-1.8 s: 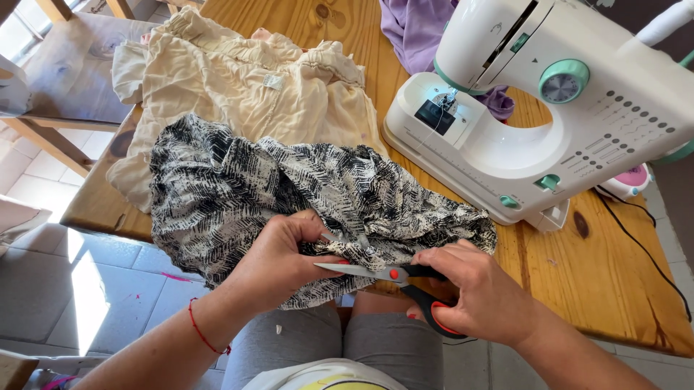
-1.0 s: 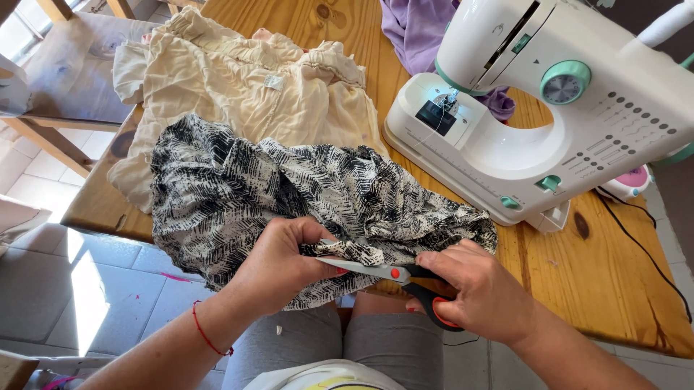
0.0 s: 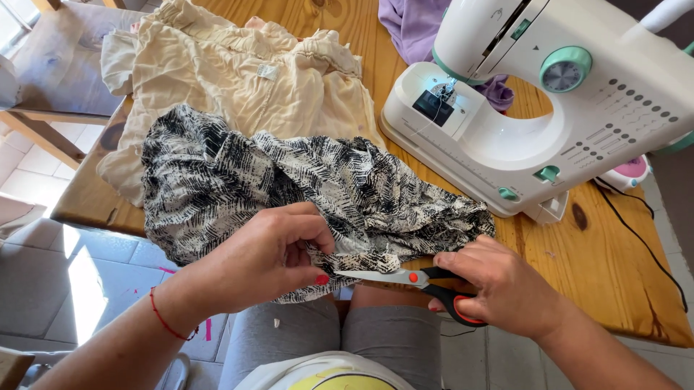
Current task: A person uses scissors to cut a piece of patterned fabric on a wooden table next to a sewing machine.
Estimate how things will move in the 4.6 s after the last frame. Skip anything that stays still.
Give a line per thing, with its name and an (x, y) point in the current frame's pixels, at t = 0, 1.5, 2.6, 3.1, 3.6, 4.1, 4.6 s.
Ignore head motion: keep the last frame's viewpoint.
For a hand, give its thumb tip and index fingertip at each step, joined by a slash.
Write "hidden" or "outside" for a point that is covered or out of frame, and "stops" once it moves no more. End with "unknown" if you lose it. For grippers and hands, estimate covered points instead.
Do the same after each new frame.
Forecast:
black and red scissors: (415, 278) (401, 280) (403, 280) (400, 281) (400, 281) (397, 281) (411, 278)
left hand: (325, 280)/(323, 266) (342, 275)/(343, 277) (333, 274)/(339, 272) (335, 267)/(332, 274) (346, 265)/(343, 271) (345, 262)/(338, 268) (298, 255)/(307, 219)
right hand: (457, 290)/(437, 263) (441, 294)/(427, 265) (431, 306)/(427, 270) (427, 306)/(428, 276) (430, 303)/(427, 277) (432, 301)/(421, 276) (446, 300)/(434, 278)

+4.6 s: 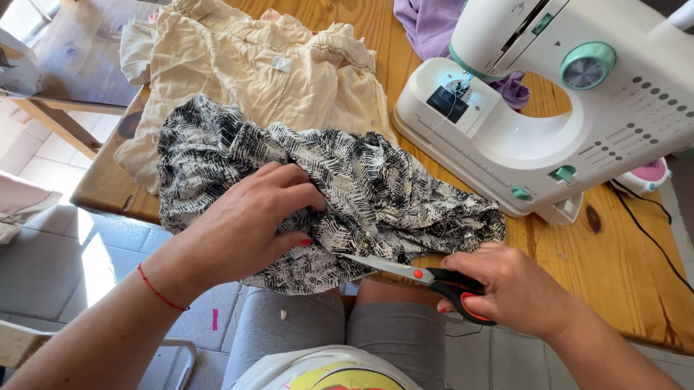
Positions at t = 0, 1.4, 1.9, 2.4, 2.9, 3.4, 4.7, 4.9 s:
black and red scissors: (421, 275) (474, 207) (374, 150) (441, 128) (483, 142) (464, 184) (503, 308) (495, 304)
black and white patterned fabric: (317, 190) (318, 189) (315, 188) (301, 186) (320, 147) (312, 145) (311, 154) (311, 154)
left hand: (310, 247)/(320, 212) (304, 226)/(329, 215) (351, 211)/(355, 193) (330, 226)/(303, 178) (239, 82)/(285, 94) (353, 231)/(345, 177) (412, 257)/(419, 261) (401, 246)/(414, 255)
right hand: (455, 298)/(444, 276) (503, 246)/(506, 211) (356, 213)/(378, 169) (420, 192)/(439, 147) (466, 205)/(486, 157) (463, 239)/(473, 196) (561, 341)/(535, 312) (546, 334)/(526, 309)

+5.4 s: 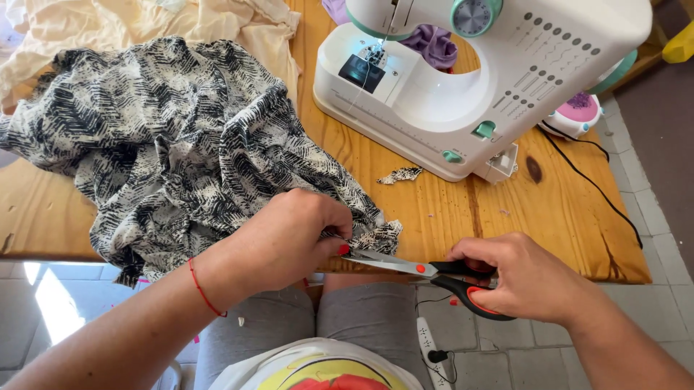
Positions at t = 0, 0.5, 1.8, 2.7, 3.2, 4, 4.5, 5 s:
black and red scissors: (424, 270) (410, 264) (395, 258) (392, 257) (383, 254) (373, 255) (370, 257) (363, 254)
left hand: (331, 242)/(334, 247) (335, 243)/(337, 246) (330, 239)/(330, 249) (298, 239)/(301, 247) (298, 238)/(304, 249) (313, 238)/(318, 241) (298, 241)/(305, 251) (283, 248)/(271, 250)
right hand: (479, 289)/(455, 274) (462, 283)/(440, 273) (443, 277)/(425, 265) (442, 270)/(422, 261) (433, 267)/(412, 260) (402, 287)/(395, 254) (423, 270)/(392, 251) (400, 276)/(392, 254)

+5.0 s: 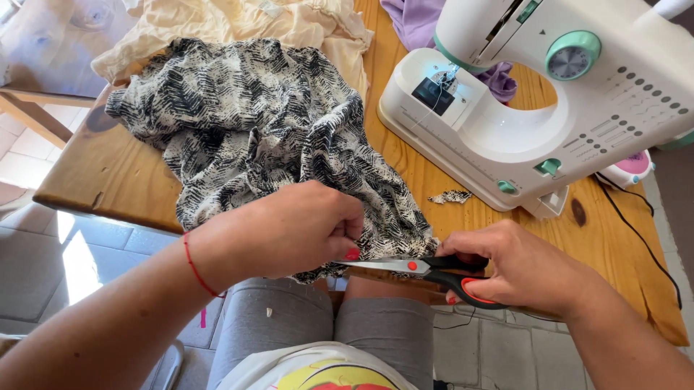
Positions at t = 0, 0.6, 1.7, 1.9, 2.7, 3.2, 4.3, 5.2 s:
black and red scissors: (415, 266) (412, 268) (401, 264) (400, 263) (393, 263) (385, 261) (376, 262) (370, 268)
black and white patterned fabric: (273, 149) (272, 149) (266, 151) (265, 150) (262, 151) (257, 152) stops
left hand: (348, 247)/(337, 247) (321, 242)/(334, 252) (329, 244)/(337, 254) (330, 242)/(336, 254) (286, 262)/(288, 256) (286, 245)/(290, 258) (294, 243)/(300, 256) (296, 239)/(302, 250)
right hand: (451, 294)/(444, 271) (458, 287)/(441, 268) (443, 284)/(428, 265) (453, 277)/(426, 263) (444, 274)/(420, 260) (428, 281)/(411, 256) (427, 272)/(402, 257) (419, 286)/(392, 261)

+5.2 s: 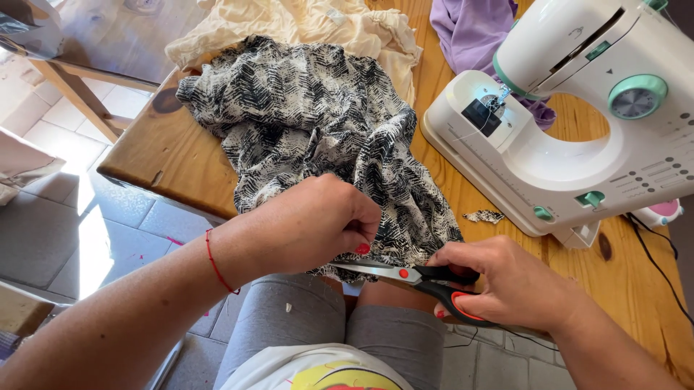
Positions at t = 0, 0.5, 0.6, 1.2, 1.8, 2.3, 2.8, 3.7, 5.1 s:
black and red scissors: (408, 275) (402, 275) (402, 274) (395, 276) (392, 276) (395, 279) (394, 277) (390, 273) (414, 274)
left hand: (350, 239)/(355, 250) (356, 244)/(344, 244) (333, 267)/(333, 244) (309, 235)/(313, 247) (310, 234)/(311, 245) (310, 233)/(315, 245) (312, 235)/(319, 247) (325, 261)/(319, 221) (332, 253)/(329, 232)
right hand: (456, 299)/(431, 272) (455, 299)/(428, 279) (456, 299)/(427, 282) (444, 303)/(419, 284) (439, 299)/(415, 277) (437, 305)/(417, 281) (429, 305)/(412, 282) (434, 296)/(412, 275) (434, 308)/(429, 275)

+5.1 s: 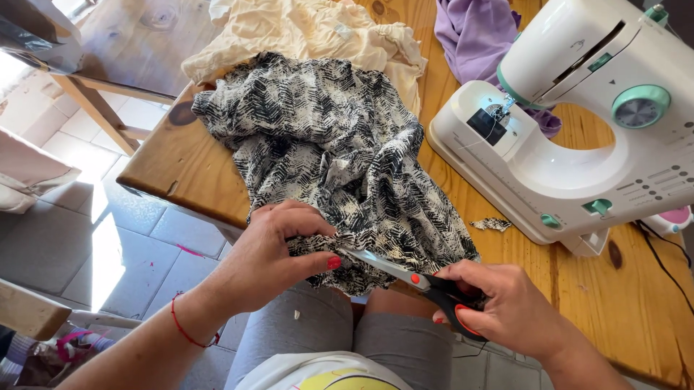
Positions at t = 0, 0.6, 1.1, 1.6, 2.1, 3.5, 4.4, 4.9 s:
left hand: (338, 260)/(335, 240) (340, 265)/(338, 242) (338, 278)/(331, 256) (333, 278)/(340, 261) (334, 283)/(337, 262) (318, 252)/(316, 250) (352, 261)/(349, 238) (358, 266)/(356, 247)
right hand: (439, 315)/(434, 282) (454, 311)/(436, 285) (454, 312)/(434, 293) (437, 331)/(434, 296) (455, 314)/(436, 296) (445, 330)/(445, 295) (441, 323)/(443, 288) (431, 328)/(433, 287)

